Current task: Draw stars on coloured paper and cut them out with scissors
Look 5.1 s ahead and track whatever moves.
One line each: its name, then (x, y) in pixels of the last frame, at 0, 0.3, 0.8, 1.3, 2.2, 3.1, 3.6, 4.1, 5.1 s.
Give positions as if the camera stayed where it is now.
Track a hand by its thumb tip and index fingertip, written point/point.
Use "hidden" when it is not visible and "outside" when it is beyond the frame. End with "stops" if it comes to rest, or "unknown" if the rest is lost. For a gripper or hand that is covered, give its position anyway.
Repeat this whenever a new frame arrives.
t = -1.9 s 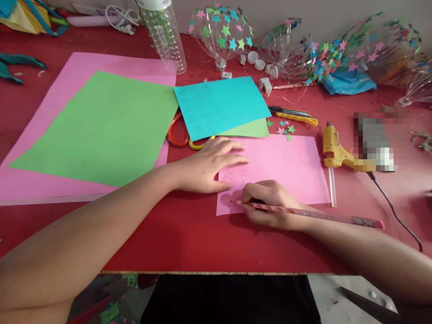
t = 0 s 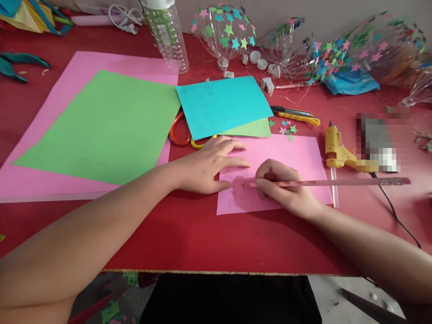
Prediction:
pink pencil: (324, 183) (317, 192) (307, 197) (312, 196) (319, 195) (311, 202) (309, 207) (321, 204) (317, 212)
right hand: (257, 185)/(261, 188) (257, 198)/(260, 203) (251, 202)/(256, 206) (253, 195)/(255, 198) (257, 200)/(265, 203) (251, 198)/(255, 203) (250, 200)/(254, 205) (256, 197)/(260, 201) (254, 205)/(261, 210)

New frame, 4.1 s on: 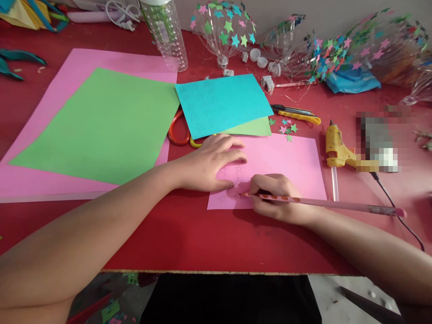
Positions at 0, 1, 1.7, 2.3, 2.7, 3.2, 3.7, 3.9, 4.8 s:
pink pencil: (321, 203) (317, 212) (331, 189) (299, 220) (335, 169) (346, 155) (317, 161) (310, 162) (311, 162)
small pink sheet with drawn stars: (269, 170) (269, 170) (268, 171) (269, 190) (271, 188) (272, 189) (273, 197) stops
left hand: (233, 184)/(245, 165) (233, 183)/(244, 164) (237, 176)/(245, 162) (236, 172)/(244, 169) (235, 176)/(247, 166) (236, 177)/(247, 167) (235, 158)/(241, 160) (237, 160)/(242, 159) (236, 164)/(246, 165)
right hand: (256, 197)/(260, 201) (254, 204)/(261, 210) (264, 173)/(268, 175) (253, 182)/(247, 181) (291, 138)/(290, 136) (306, 125)/(306, 125) (268, 158)/(271, 155) (267, 162)/(271, 161) (264, 161)/(271, 163)

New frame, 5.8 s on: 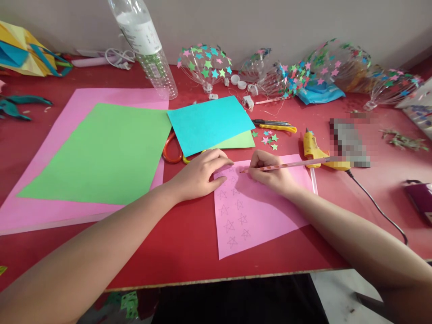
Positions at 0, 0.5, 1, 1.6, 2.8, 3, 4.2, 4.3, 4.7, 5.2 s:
pink pencil: (292, 165) (294, 165) (294, 165) (294, 164) (288, 170) (288, 171) (295, 171) (295, 172) (292, 176) (294, 171)

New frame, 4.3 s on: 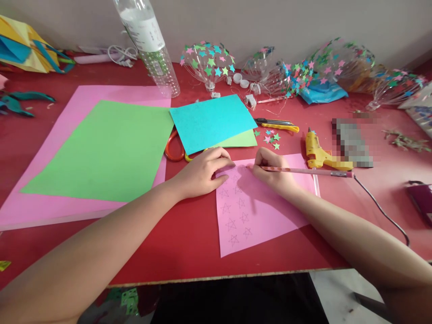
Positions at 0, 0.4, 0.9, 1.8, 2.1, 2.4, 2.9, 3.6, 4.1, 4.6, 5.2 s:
pink pencil: (298, 171) (295, 175) (297, 170) (294, 172) (296, 167) (291, 165) (291, 173) (278, 107) (274, 100) stops
scissors with red and yellow handles: (180, 148) (180, 148) (180, 148) (180, 148) (180, 148) (180, 148) (180, 148) (180, 148) (180, 148) (180, 148) (199, 148)
turquoise paper sheet: (212, 123) (212, 123) (212, 123) (212, 123) (212, 123) (212, 123) (212, 123) (212, 123) (212, 123) (218, 118) (214, 115)
left hand: (226, 173)/(236, 169) (226, 173)/(236, 168) (226, 173)/(236, 168) (232, 171)/(238, 170) (232, 173)/(239, 171) (231, 172)/(238, 172) (230, 171)/(238, 171) (227, 161)/(234, 163) (218, 152)/(226, 152) (212, 144)/(209, 129) (201, 151)/(186, 141)
right hand: (253, 169)/(263, 169) (251, 172)/(260, 173) (252, 167)/(260, 171) (253, 179)/(254, 178) (255, 175)/(260, 175) (254, 174)/(259, 174) (254, 166)/(254, 166) (308, 118)/(295, 117) (295, 113)/(287, 107) (247, 154)/(241, 145) (230, 136)/(225, 133)

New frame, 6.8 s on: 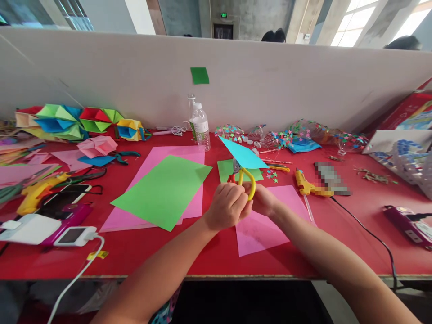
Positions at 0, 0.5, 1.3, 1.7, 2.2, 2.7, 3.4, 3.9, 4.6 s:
small pink sheet with drawn stars: (267, 221) (267, 221) (267, 221) (267, 221) (267, 221) (269, 221) (248, 176) (248, 173) (211, 127)
scissors with red and yellow handles: (241, 177) (236, 181) (270, 173) (271, 175) (271, 177) (274, 178) (270, 174) (261, 178) (261, 191)
turquoise paper sheet: (243, 154) (248, 163) (242, 169) stops
left hand: (250, 199)/(245, 204) (262, 210)/(255, 213) (239, 190)/(239, 179) (232, 186)/(234, 183) (243, 208)/(245, 189) (248, 201)/(247, 196) (227, 179)/(222, 171) (242, 190)/(239, 186) (215, 164)/(209, 163)

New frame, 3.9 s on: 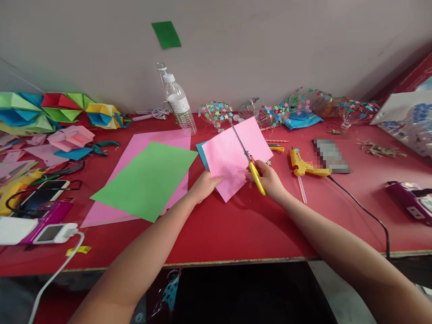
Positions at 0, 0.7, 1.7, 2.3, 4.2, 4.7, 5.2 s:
small pink sheet with drawn stars: (236, 157) (181, 103) (203, 112) (226, 130) (232, 155) (233, 162) (230, 173)
scissors with red and yellow handles: (249, 161) (249, 176) (247, 177) (246, 177) (263, 197) (268, 205) (251, 182)
left hand: (229, 175)/(226, 171) (194, 149)/(189, 148) (202, 154)/(202, 152) (214, 164)/(214, 160) (206, 153)/(204, 148) (214, 159)/(214, 154) (212, 160)/(213, 153)
right hand: (243, 174)/(254, 172) (241, 184)/(255, 186) (239, 184)/(255, 189) (236, 185)/(253, 191) (244, 196)/(250, 199) (239, 190)/(250, 197) (244, 190)/(247, 193)

